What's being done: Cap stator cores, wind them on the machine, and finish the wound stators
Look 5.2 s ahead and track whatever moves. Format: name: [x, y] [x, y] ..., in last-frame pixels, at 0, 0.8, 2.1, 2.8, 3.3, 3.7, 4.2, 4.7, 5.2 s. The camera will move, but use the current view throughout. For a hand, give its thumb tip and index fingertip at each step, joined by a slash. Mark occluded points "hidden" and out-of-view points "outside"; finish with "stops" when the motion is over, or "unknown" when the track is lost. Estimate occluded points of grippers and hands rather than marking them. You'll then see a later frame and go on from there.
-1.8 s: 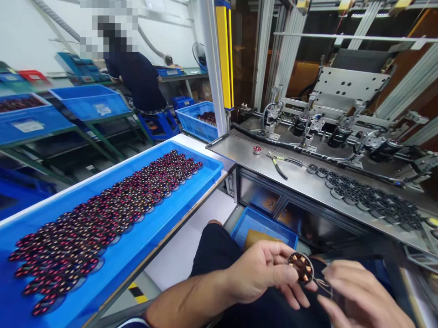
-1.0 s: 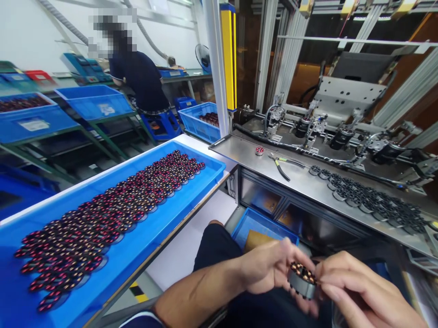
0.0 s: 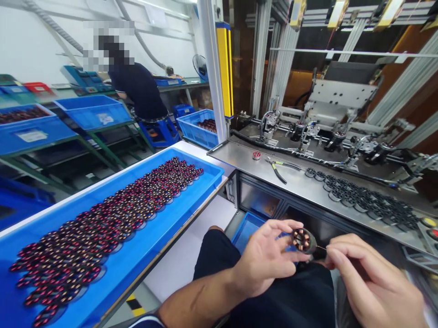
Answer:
copper-wound stator: [303, 241] [308, 262] [300, 244] [313, 263] [304, 261] [303, 262] [301, 265] [262, 232] [244, 226]
left hand: [296, 271]/[290, 232] [293, 238]/[313, 245] [310, 273]/[295, 243] [315, 300]/[307, 238] [316, 295]/[309, 251] [309, 288]/[311, 252] [300, 280]/[318, 269] [267, 247]/[268, 226] [250, 237]/[249, 217]
right hand: [331, 252]/[330, 264] [335, 255]/[331, 265] [305, 263]/[299, 283] [307, 273]/[312, 254] [318, 279]/[321, 284] [322, 266]/[322, 281] [314, 270]/[317, 284] [288, 181]/[292, 176] [282, 166]/[283, 169]

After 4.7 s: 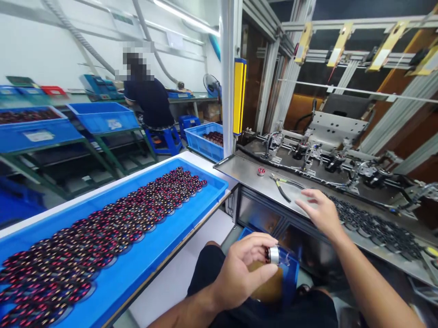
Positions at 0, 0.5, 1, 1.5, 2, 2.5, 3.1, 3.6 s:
copper-wound stator: [272, 255] [254, 248] [266, 249] [279, 257] [277, 256] [276, 257] [276, 263] [280, 268]
green-and-black cutting pliers: [279, 183] [284, 187] [286, 303] [289, 303] [294, 303] [295, 303] [292, 306] hidden
left hand: [278, 272]/[279, 249] [261, 261]/[259, 239] [272, 265]/[270, 241] [287, 274]/[283, 247] [284, 273]/[282, 247] [283, 274]/[281, 248] [278, 270]/[281, 259] [279, 277]/[284, 265]
right hand: [294, 202]/[297, 197] [286, 185]/[287, 188] outside/[281, 308] unknown

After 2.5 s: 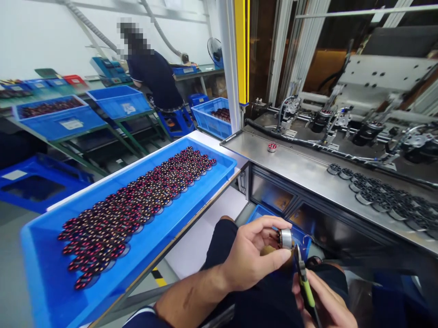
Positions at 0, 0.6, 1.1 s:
copper-wound stator: [285, 239] [285, 245] [289, 251]
left hand: [292, 257]/[291, 230] [286, 253]/[291, 242] [288, 260]/[294, 249]

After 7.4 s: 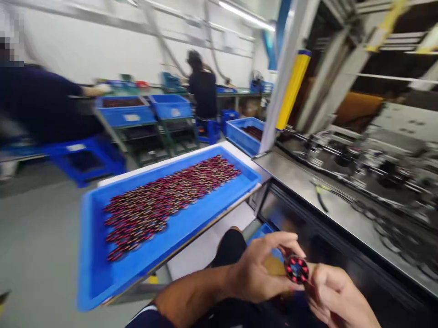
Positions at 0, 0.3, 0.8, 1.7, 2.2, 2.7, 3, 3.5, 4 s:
red-wound stator: [297, 269] [330, 275] [343, 277] [349, 305] [329, 289] [331, 298] [337, 303] [332, 294] [338, 305]
left hand: [308, 299]/[299, 239] [333, 290]/[336, 254] [347, 307]/[337, 245] [343, 327]/[354, 273] outside/[345, 283] outside/[340, 276] [347, 327]/[355, 298] outside/[347, 285] outside/[360, 296]
right hand: [340, 310]/[341, 327] outside outside outside [351, 318]/outside unknown

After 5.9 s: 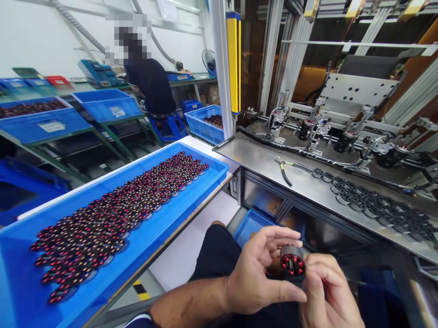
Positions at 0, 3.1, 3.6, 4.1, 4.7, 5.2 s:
red-wound stator: [293, 261] hidden [365, 313] [314, 293] [320, 294] [324, 267]

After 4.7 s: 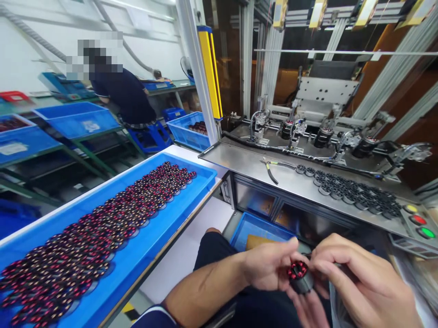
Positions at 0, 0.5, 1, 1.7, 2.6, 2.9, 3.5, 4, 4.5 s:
red-wound stator: [299, 275] [302, 251] [302, 245] [301, 254] [298, 253] [294, 256] [287, 272] [266, 254] [230, 223]
left hand: [291, 237]/[318, 277] [301, 269]/[302, 243] [307, 269]/[303, 241] [302, 283]/[304, 250] [308, 278]/[307, 242] [303, 280]/[302, 246] [288, 284]/[304, 266] [268, 272]/[277, 249] [233, 230]/[237, 215]
right hand: [321, 258]/[321, 276] [326, 247]/[326, 259] [329, 246]/[327, 256] [320, 258]/[294, 259] [311, 273]/[313, 277] [314, 262]/[315, 277] [308, 255]/[307, 265] [289, 268]/[280, 268] [263, 172]/[270, 161]

